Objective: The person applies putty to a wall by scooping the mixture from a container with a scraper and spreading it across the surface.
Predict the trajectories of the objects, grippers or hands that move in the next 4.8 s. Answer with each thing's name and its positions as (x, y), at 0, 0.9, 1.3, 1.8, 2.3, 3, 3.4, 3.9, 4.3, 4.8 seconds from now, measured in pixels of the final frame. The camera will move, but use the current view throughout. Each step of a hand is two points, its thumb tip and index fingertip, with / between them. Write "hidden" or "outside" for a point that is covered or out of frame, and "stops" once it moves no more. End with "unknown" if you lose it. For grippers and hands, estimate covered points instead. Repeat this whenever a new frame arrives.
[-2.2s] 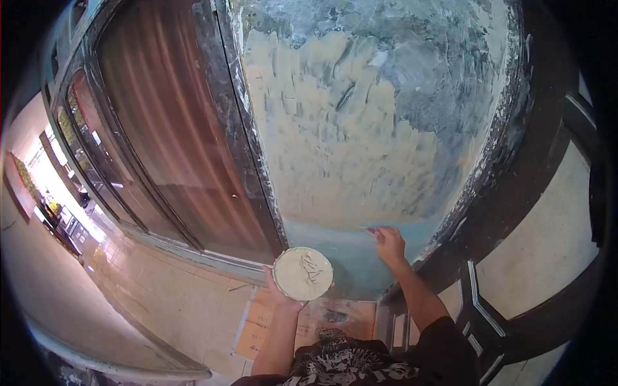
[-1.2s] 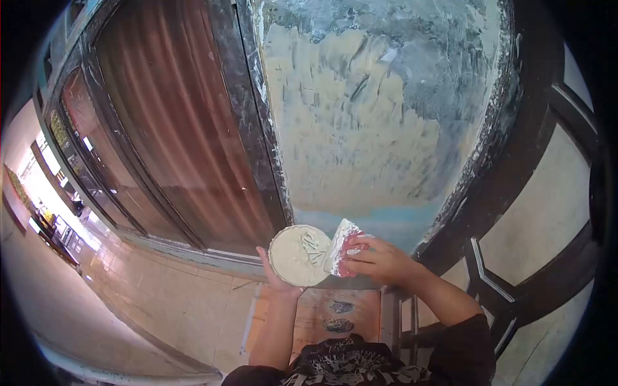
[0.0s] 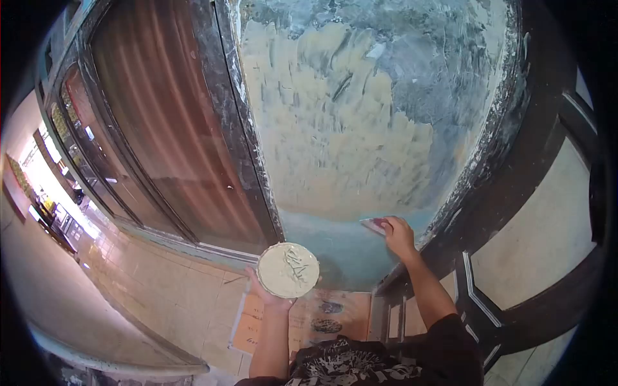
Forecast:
round putty container: (288, 270) (297, 268) (287, 265) (281, 269) (292, 258) (295, 259) (297, 260) (300, 257) (289, 256) (291, 252)
red putty scraper: (375, 226) (371, 223) (369, 222) (373, 221) (336, 236) (330, 257) (331, 257) (335, 244) (380, 222) (378, 219)
left hand: (245, 267)/(282, 246) (255, 269)/(286, 246) (246, 261)/(281, 242) (239, 264)/(275, 245) (249, 250)/(288, 233) unknown
right hand: (385, 225)/(385, 219) (381, 224)/(380, 217) (379, 225)/(378, 220) (381, 222)/(381, 219) (358, 248)/(345, 244) (347, 275)/(332, 270) (350, 274)/(335, 267) (353, 253)/(343, 247) (391, 220)/(391, 215) (388, 218)/(390, 214)

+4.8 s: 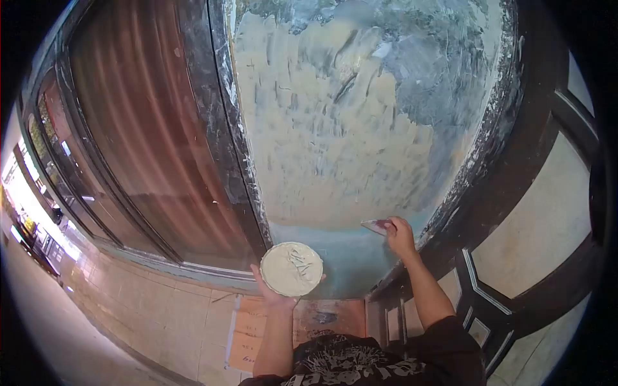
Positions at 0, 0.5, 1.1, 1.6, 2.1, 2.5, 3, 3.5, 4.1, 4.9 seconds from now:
red putty scraper: (377, 226) (378, 223) (384, 220) (379, 225) (376, 230) (335, 262) (337, 271) (336, 272) (382, 232) (384, 224)
right hand: (387, 224)/(388, 219) (385, 225)/(385, 220) (393, 222)/(393, 217) (391, 226)/(392, 221) (389, 230)/(387, 227) (352, 279)/(342, 275) (349, 290)/(341, 286) (353, 288)/(342, 282) (394, 231)/(394, 226) (392, 226)/(393, 223)

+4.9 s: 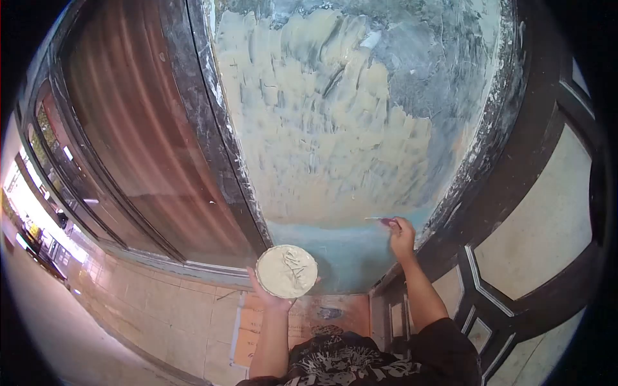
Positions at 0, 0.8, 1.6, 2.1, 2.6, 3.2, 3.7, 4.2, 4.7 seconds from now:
round putty container: (287, 272) (287, 273) (287, 279) (283, 288) (308, 269) (303, 255) (306, 237) (299, 148) (310, 151)
red putty scraper: (383, 221) (381, 222) (377, 230) (376, 233) (352, 242) (383, 183) (388, 142) (353, 52) (363, 85)
left hand: (247, 269)/(278, 250) (247, 270)/(278, 251) (246, 276)/(278, 255) (243, 286)/(276, 265) (259, 259)/(305, 238) (240, 244)/(303, 214) (226, 220)/(311, 183) (209, 144)/(292, 96) (218, 147)/(300, 95)
right hand: (392, 223)/(393, 220) (392, 223)/(393, 219) (387, 229)/(387, 225) (388, 231)/(389, 227) (349, 221)/(338, 218) (370, 166)/(368, 169) (383, 123)/(389, 123) (379, 75)/(365, 80) (392, 111)/(377, 113)

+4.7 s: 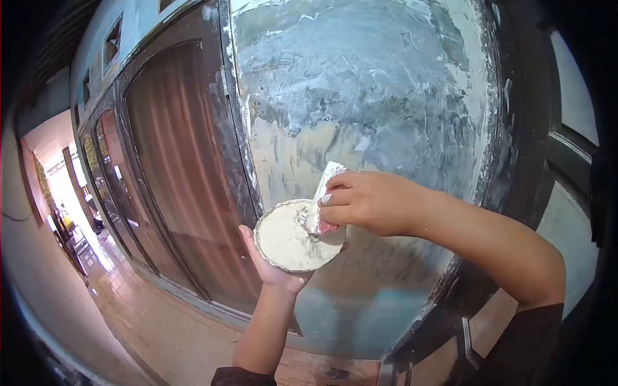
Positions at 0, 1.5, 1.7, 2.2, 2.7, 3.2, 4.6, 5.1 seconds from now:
round putty container: (298, 236) (307, 227) (275, 240) (223, 242) (221, 238) (226, 239) (214, 245) (212, 242)
red putty scraper: (326, 199) (336, 112) (289, 99) (263, 105) (260, 114) (264, 103) (257, 118) (260, 109)
left hand: (242, 226)/(296, 198) (249, 219)/(303, 195) (222, 239)/(268, 210) (184, 240)/(219, 216) (189, 232)/(219, 214) (194, 232)/(224, 218) (186, 238)/(215, 224) unknown
right hand: (345, 216)/(335, 217) (339, 93)/(337, 88) (285, 86)/(294, 76) (258, 95)/(262, 86) (255, 103)/(259, 95) (254, 91)/(261, 84) (255, 110)/(257, 101) (258, 100)/(259, 92)

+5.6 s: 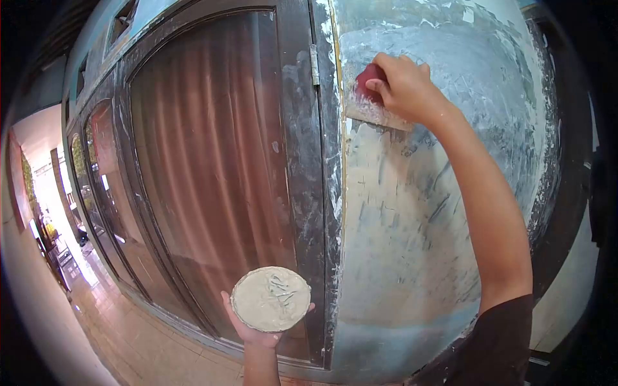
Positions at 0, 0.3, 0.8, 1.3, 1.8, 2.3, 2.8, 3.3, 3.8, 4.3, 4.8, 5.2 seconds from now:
round putty container: (276, 292) (275, 291) (277, 291) (286, 302) (305, 308) (300, 304) (286, 306) (281, 307) (276, 308) (276, 310) (272, 311) (269, 314)
red putty scraper: (372, 100) (320, 166) (327, 246) (327, 259) (338, 252) (385, 136) (379, 116) (374, 123) (369, 131) (365, 132) (363, 124) (367, 137)
right hand: (372, 86)/(374, 79) (344, 146)/(335, 143) (353, 272)/(337, 268) (351, 287)/(332, 279) (354, 277)/(349, 271) (407, 132)/(398, 122) (383, 95)/(380, 86) (379, 103)/(376, 94) (376, 114)/(371, 103) (373, 118)/(370, 111) (372, 112)/(373, 106) (374, 128)/(371, 115)

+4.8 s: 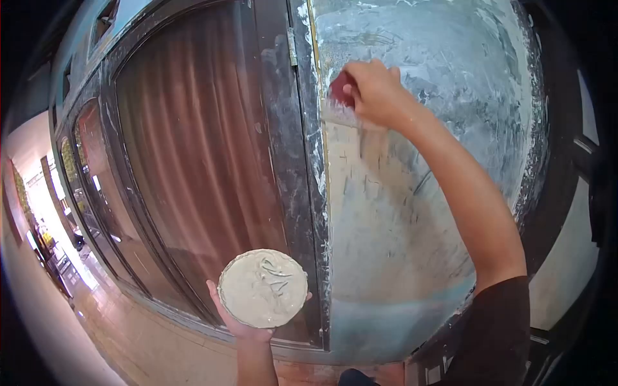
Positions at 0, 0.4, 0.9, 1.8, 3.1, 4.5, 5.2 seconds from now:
round putty container: (263, 289) (260, 292) (261, 289) (271, 274) (347, 259) (359, 257) (347, 253)
red putty scraper: (342, 100) (346, 113) (348, 118) (321, 205) (378, 180) (371, 175) (411, 100)
left hand: (207, 283)/(248, 255) (203, 287)/(246, 257) (204, 283)/(249, 252) (208, 266)/(261, 234) (279, 250)/(326, 217) (300, 245)/(342, 216) (289, 243)/(329, 218)
right hand: (349, 89)/(350, 82) (352, 103)/(349, 91) (353, 105)/(356, 97) (343, 237)/(336, 229) (396, 217)/(388, 203) (384, 213)/(379, 202) (407, 83)/(410, 75)

